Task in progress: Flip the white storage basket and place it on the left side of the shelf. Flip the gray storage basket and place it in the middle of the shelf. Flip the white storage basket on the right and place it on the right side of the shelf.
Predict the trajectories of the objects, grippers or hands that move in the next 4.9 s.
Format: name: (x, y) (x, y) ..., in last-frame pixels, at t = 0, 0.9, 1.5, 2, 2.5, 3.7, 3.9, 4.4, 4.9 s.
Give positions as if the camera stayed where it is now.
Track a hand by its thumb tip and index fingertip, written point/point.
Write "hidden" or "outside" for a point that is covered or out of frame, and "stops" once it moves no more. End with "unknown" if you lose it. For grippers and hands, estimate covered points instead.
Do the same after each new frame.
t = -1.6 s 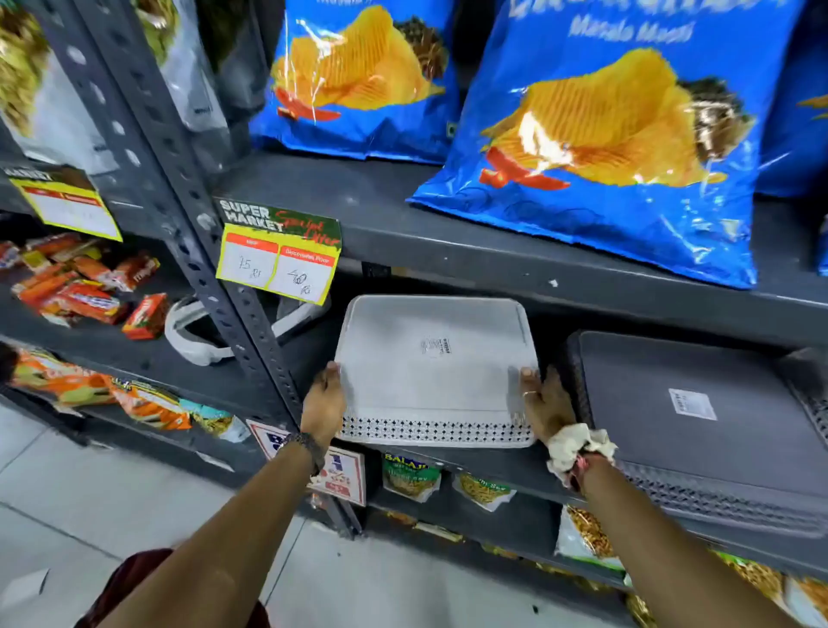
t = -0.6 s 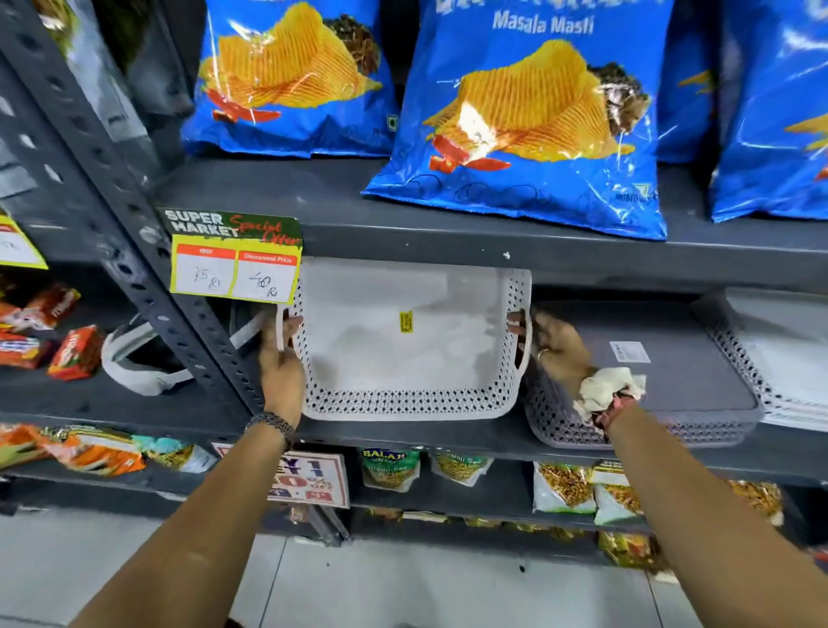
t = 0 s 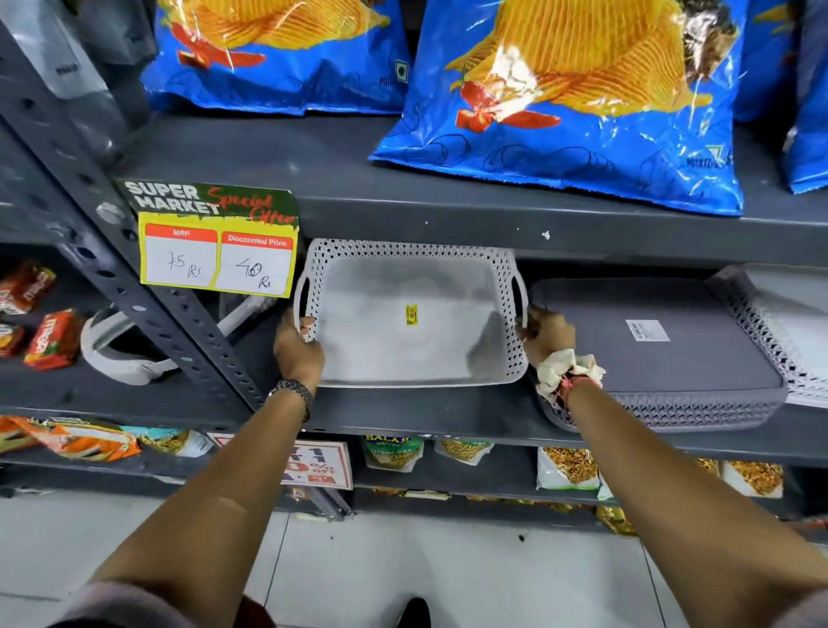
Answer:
white perforated storage basket: (411, 315) (360, 317) stops
gray perforated storage basket: (653, 351) (653, 351) (669, 359) (677, 370) (693, 328) (644, 359) (631, 343) (622, 330) (653, 333)
left hand: (299, 344)/(304, 317) (438, 337)/(447, 303) (574, 361)/(545, 366) (567, 365)/(544, 375) (584, 319)/(583, 301) (583, 390)/(547, 362) (576, 369)/(536, 343) (578, 381)/(545, 366) (810, 406)/(809, 387)
right hand: (523, 325)/(523, 317) (782, 398)/(787, 368) (791, 382)/(773, 382) outside/(777, 377) outside/(825, 297) (764, 400)/(790, 384) (751, 380)/(774, 368) outside/(815, 378) outside

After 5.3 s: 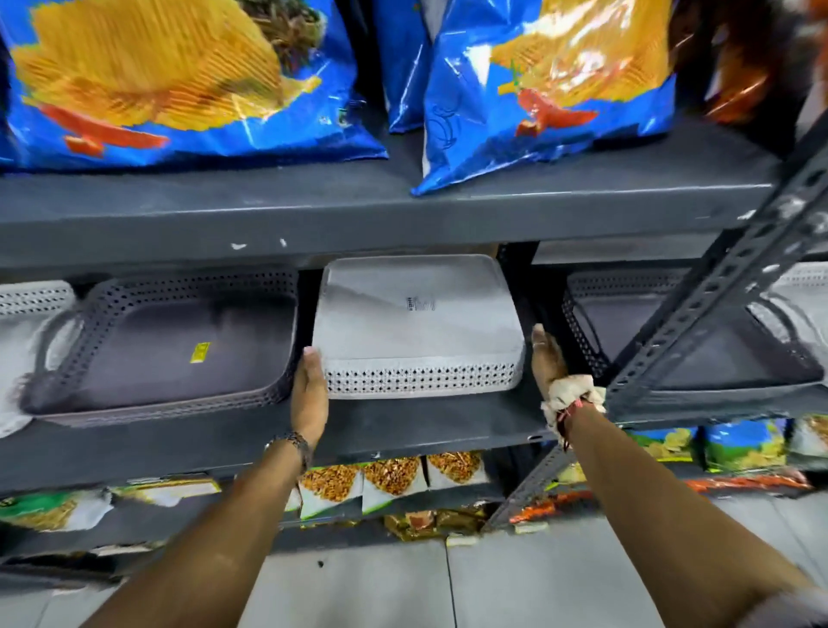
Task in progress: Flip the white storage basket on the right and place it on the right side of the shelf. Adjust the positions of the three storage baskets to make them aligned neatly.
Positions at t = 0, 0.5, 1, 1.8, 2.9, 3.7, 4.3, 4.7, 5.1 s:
white perforated storage basket: (21, 350) (21, 350) (21, 350) (21, 350) outside outside outside outside outside
gray perforated storage basket: (171, 347) (171, 347) (171, 347) (171, 347) (171, 347) (163, 346) (165, 348) (174, 342) (187, 314)
white perforated storage basket: (418, 324) (439, 312) (420, 334) (420, 333) (419, 329) (388, 329) (391, 334) (390, 331) (384, 310)
left hand: (315, 351)/(318, 352) (308, 319)/(315, 318) (299, 351)/(292, 299) (326, 311)/(325, 292) (38, 350)/(14, 332) (37, 374)/(34, 341) (49, 364)/(26, 345) (59, 347)/(61, 355) (80, 314)/(82, 320)
right hand: (537, 330)/(537, 330) (586, 309)/(555, 301) (552, 319)/(536, 283) (523, 302)/(527, 278) (305, 324)/(336, 315) (296, 342)/(301, 330) (282, 342)/(308, 344) (293, 337)/(311, 346) (295, 310)/(312, 315)

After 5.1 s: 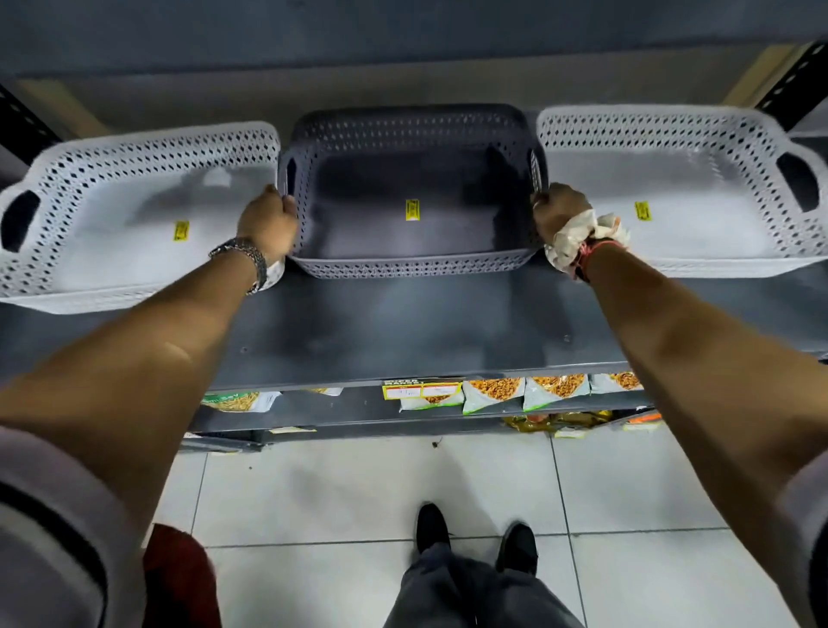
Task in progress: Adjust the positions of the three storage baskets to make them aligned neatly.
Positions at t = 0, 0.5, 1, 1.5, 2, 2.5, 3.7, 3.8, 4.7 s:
white perforated storage basket: (142, 218) (148, 206) (133, 229) (97, 279) (83, 298) (87, 299) (121, 317) (121, 317) (59, 342)
gray perforated storage basket: (411, 194) (412, 184) (414, 212) (417, 251) (419, 263) (421, 266) (437, 277) (438, 277) (425, 285)
white perforated storage basket: (679, 192) (674, 180) (685, 204) (704, 235) (708, 243) stops
left hand: (287, 193)/(277, 201) (292, 200)/(285, 195) (289, 235)/(284, 221) (286, 281)/(279, 263) (281, 296)/(279, 281) (285, 305)/(277, 284) (429, 340)/(442, 338) (426, 338)/(442, 337) (180, 402)/(197, 347)
right hand: (540, 192)/(547, 199) (537, 190)/(542, 194) (545, 217)/(552, 221) (557, 259)/(565, 262) (560, 269)/(568, 276) (560, 275)/(568, 280) (698, 365)/(635, 326) (694, 362)/(634, 327) (483, 369)/(458, 329)

